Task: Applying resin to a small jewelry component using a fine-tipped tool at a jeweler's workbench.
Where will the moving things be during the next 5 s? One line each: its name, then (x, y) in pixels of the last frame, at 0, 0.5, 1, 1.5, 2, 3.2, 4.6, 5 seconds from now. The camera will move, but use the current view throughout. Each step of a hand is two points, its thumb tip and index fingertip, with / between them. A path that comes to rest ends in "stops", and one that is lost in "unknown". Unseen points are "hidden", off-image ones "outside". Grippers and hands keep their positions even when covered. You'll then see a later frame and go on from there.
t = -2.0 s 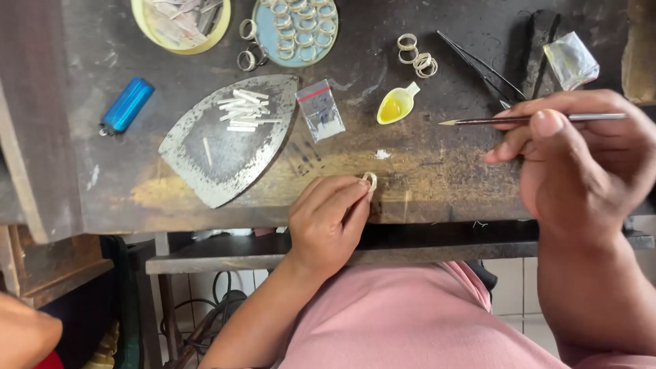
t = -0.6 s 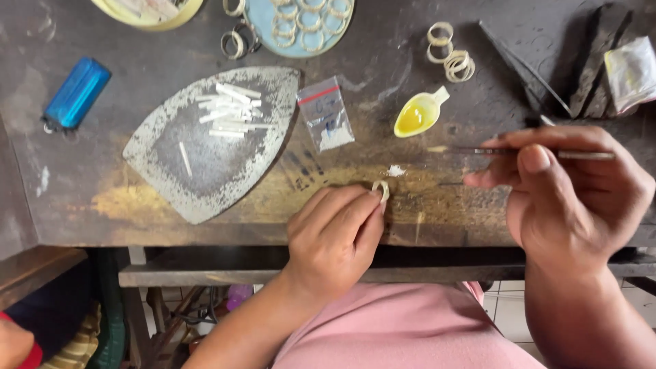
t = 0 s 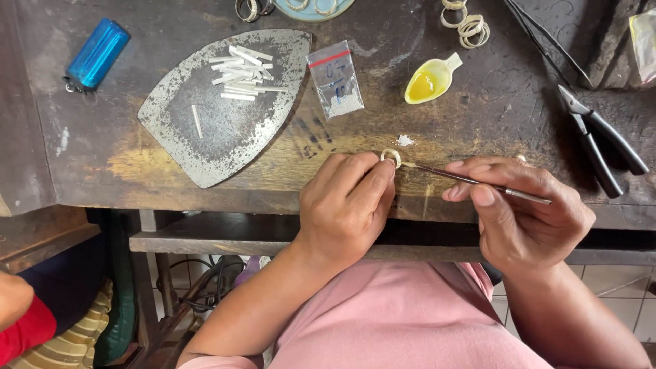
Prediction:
small pale silver ring: (391, 159) (391, 161) (391, 163) (390, 163) (390, 165) (395, 176) stops
thin brown fine-tipped brush: (477, 183) (490, 182) (487, 152) (481, 151) (485, 151) (480, 173) stops
left hand: (385, 166)/(389, 166) (388, 169)/(390, 168) (386, 166)/(389, 169) (386, 166)/(389, 169) (386, 168)/(389, 171) (391, 179)/(393, 186) stops
right hand: (476, 186)/(475, 175) (494, 188)/(497, 172) (485, 148)/(484, 144) (480, 148)/(482, 142) (485, 145)/(483, 145) (484, 179)/(475, 162) (492, 178)/(482, 172) (489, 179)/(479, 172)

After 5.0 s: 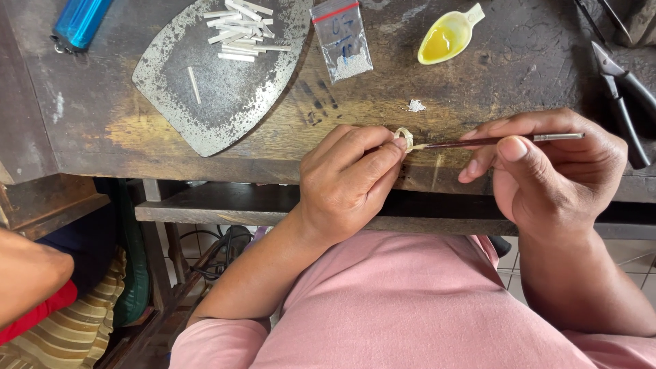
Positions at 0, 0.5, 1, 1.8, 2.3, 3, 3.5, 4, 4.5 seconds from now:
small pale silver ring: (404, 139) (403, 139) (404, 140) (404, 140) (406, 140) (406, 141) (401, 142) (391, 156) (392, 156)
thin brown fine-tipped brush: (497, 141) (500, 142) (498, 143) (502, 142) (500, 143) (501, 141) (518, 140) (488, 144) (482, 146)
left hand: (400, 142)/(400, 151) (402, 144)/(402, 149) (400, 145)/(402, 151) (401, 144)/(401, 152) (401, 144)/(403, 150) (401, 145)/(403, 147) (386, 145)/(391, 145) (372, 151)/(383, 155) (376, 150)/(384, 152)
right hand: (506, 143)/(495, 137) (510, 144)/(504, 135) (507, 142)/(499, 141) (513, 141)/(500, 136) (508, 142)/(496, 136) (512, 140)/(499, 134) (538, 140)/(518, 134) (506, 142)/(491, 135) (497, 149)/(481, 138)

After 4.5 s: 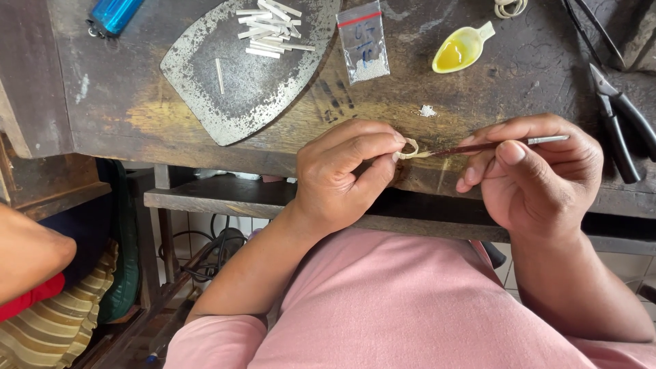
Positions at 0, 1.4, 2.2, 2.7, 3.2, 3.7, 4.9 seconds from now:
thin brown fine-tipped brush: (491, 146) (513, 145) (497, 143) (502, 141) (503, 141) (503, 140) (518, 139)
left hand: (392, 143)/(401, 144) (412, 153)/(408, 150) (406, 141)/(407, 149) (411, 145)/(410, 150) (411, 144)/(411, 149) (411, 143)/(411, 150) (396, 153)/(399, 154)
right hand: (506, 148)/(490, 139) (532, 145)/(512, 140) (505, 143)/(496, 137) (513, 140)/(505, 133) (512, 139)/(503, 132) (513, 138)/(503, 133) (536, 140)/(521, 134)

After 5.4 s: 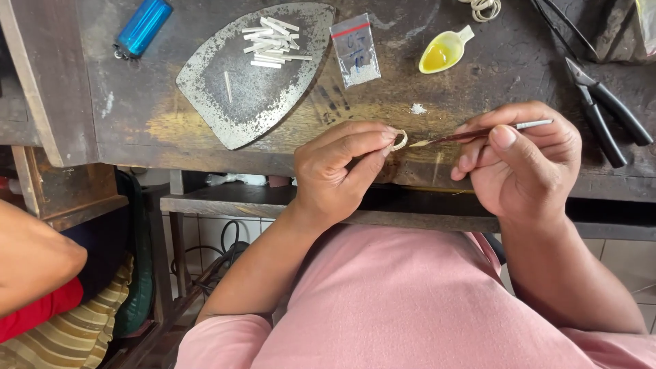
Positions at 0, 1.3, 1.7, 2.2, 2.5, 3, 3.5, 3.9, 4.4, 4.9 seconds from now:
small pale silver ring: (398, 139) (403, 136) (410, 125) (400, 108) (403, 105) (406, 103) (405, 104) (404, 105) (403, 113) (404, 121)
thin brown fine-tipped brush: (481, 132) (490, 131) (527, 97) (493, 108) (494, 108) (493, 108) (486, 112) (485, 115) (505, 113) (452, 154)
left hand: (387, 143)/(391, 140) (400, 138)/(406, 134) (412, 133)/(410, 135) (398, 112)/(400, 117) (397, 110)/(400, 113) (406, 106)/(406, 108) (404, 107)/(406, 114) (404, 107)/(405, 116) (403, 118)/(402, 123) (404, 124)/(402, 130)
right hand: (495, 133)/(481, 125) (507, 129)/(497, 123) (531, 92)/(511, 92) (501, 106)/(497, 106) (502, 103)/(497, 105) (502, 105)/(493, 101) (492, 112)/(485, 105) (490, 117)/(483, 106) (500, 116)/(501, 107) (451, 167)/(437, 171)

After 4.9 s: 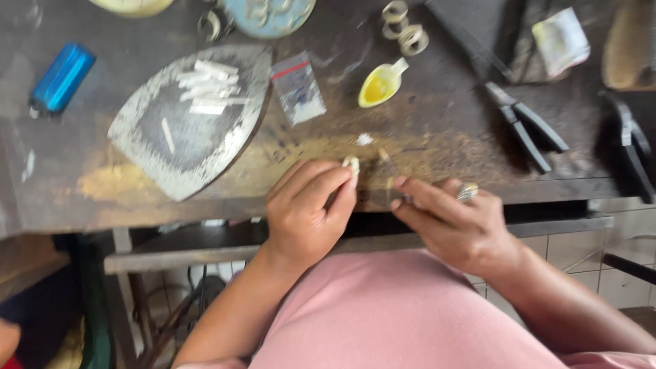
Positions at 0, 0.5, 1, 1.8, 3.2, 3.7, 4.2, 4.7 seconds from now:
small pale silver ring: (352, 166) (370, 165) stops
thin brown fine-tipped brush: (402, 188) (431, 181) (457, 144) (436, 158) stops
left hand: (352, 169)/(351, 174) (373, 171)/(371, 175) (362, 168)/(359, 174) (363, 168)/(362, 176) stops
right hand: (402, 200)/(390, 205) (454, 200)/(429, 198) (470, 140)/(461, 142) (442, 159)/(439, 151) stops

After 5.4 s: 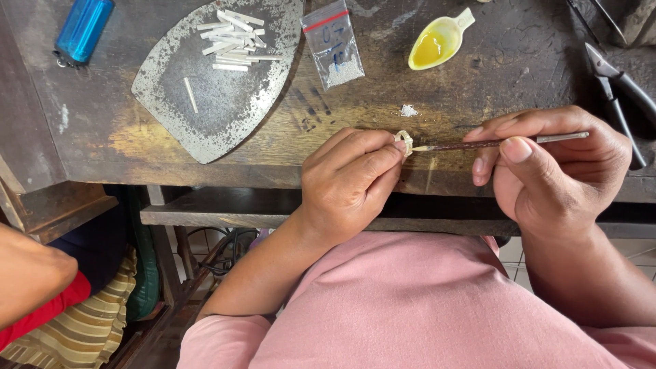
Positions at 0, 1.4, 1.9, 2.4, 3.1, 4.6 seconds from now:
small pale silver ring: (404, 142) (389, 119) (384, 113) (375, 82) (373, 88) (370, 105)
thin brown fine-tipped brush: (500, 141) (516, 121) (603, 125) outside (563, 13) (531, 28)
left hand: (400, 146)/(399, 158) (381, 130)/(385, 125) (377, 118)/(385, 108) (373, 89)/(373, 77) (369, 92)/(367, 85) (365, 116)/(363, 110)
right hand: (508, 142)/(502, 135) (540, 117)/(528, 119) (582, 121)/(573, 138) outside (568, 46)/(565, 1) (529, 54)/(529, 14)

